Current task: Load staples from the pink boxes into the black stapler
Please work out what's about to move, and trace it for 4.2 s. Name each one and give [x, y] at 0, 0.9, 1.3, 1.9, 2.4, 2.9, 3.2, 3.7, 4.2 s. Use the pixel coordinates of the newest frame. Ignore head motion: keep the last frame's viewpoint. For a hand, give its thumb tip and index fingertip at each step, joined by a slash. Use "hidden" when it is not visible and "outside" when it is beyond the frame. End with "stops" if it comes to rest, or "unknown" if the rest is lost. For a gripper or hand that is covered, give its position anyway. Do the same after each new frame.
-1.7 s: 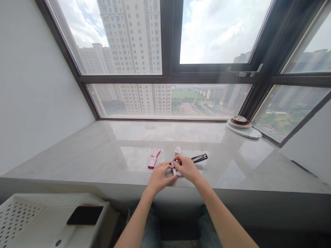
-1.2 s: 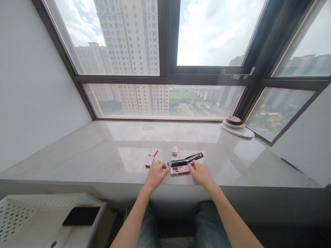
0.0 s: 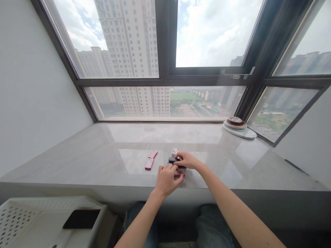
black stapler: [176, 163] [188, 163] [188, 160] [149, 162] [142, 158] stops
pink staple box with inner tray: [179, 174] hidden hidden hidden hidden hidden hidden [135, 164] [135, 164]
long pink staple box: [151, 161] [156, 156] [171, 152] hidden hidden hidden hidden [131, 161] [131, 161]
small white and pink box: [175, 152] [175, 152] [176, 151] [143, 156] [138, 152] stops
left hand: [182, 174]/[178, 172] [162, 162]/[160, 152] [179, 158]/[178, 151] [145, 164]/[147, 158] [137, 158]/[139, 153] [136, 157]/[137, 151] [137, 160]/[138, 153] [170, 175]/[169, 164] [168, 174]/[168, 166]
right hand: [175, 164]/[176, 160] [185, 161]/[187, 163] [186, 157]/[185, 162] [147, 161]/[147, 162] [140, 157]/[141, 159] [153, 155]/[156, 151] [184, 163]/[184, 156] [186, 171]/[188, 161] [187, 171]/[188, 163]

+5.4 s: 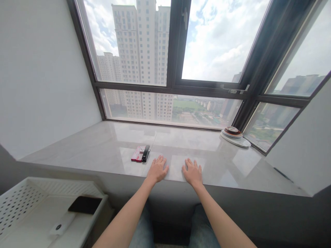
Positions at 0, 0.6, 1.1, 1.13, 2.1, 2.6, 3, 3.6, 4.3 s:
black stapler: [146, 154] [146, 154] [146, 154] [146, 154] [146, 154] [146, 154] [146, 154] [152, 153] [171, 157]
right hand: [185, 166]/[187, 160] [185, 167]/[187, 160] [185, 167]/[186, 160] [185, 167]/[187, 160] [185, 167]/[187, 160] [185, 167]/[186, 160] [183, 164]/[185, 159] [149, 151]/[151, 145] [169, 153]/[169, 149]

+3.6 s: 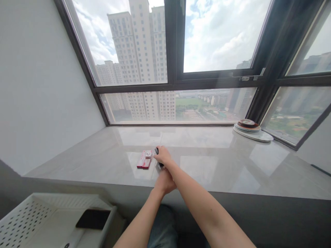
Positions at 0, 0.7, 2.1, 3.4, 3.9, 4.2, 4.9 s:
black stapler: [159, 158] [181, 162] [192, 161] [192, 161] [192, 161] [192, 161] [189, 163]
pink staple box with inner tray: [147, 163] [147, 163] [191, 176] [191, 176] [193, 176] [195, 177] [191, 175]
left hand: [178, 176]/[179, 167] [183, 177]/[183, 165] [187, 182]/[186, 173] [185, 179]/[182, 170] [185, 172]/[185, 173] [183, 169]/[182, 166] [180, 168]/[178, 162]
right hand: [155, 157]/[157, 149] [178, 158]/[178, 153] [196, 175]/[200, 181] [201, 176]/[202, 174] [199, 180]/[198, 173] [199, 179]/[197, 172] [181, 163]/[182, 162]

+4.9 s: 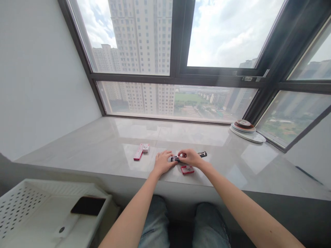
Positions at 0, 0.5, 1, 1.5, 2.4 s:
black stapler: [186, 158] [184, 158] [188, 157] [181, 156] [198, 164]
pink staple box with inner tray: [187, 170] [187, 170] [187, 170] [187, 170] [179, 167]
left hand: [177, 162]/[175, 156] [177, 162]/[175, 156] [177, 162]/[175, 157] [178, 162]/[175, 157] [179, 174]/[185, 166]
right hand: [179, 158]/[179, 157] [180, 156]/[181, 156] [199, 158]/[199, 162] [181, 156]/[182, 153] [199, 160]/[196, 161]

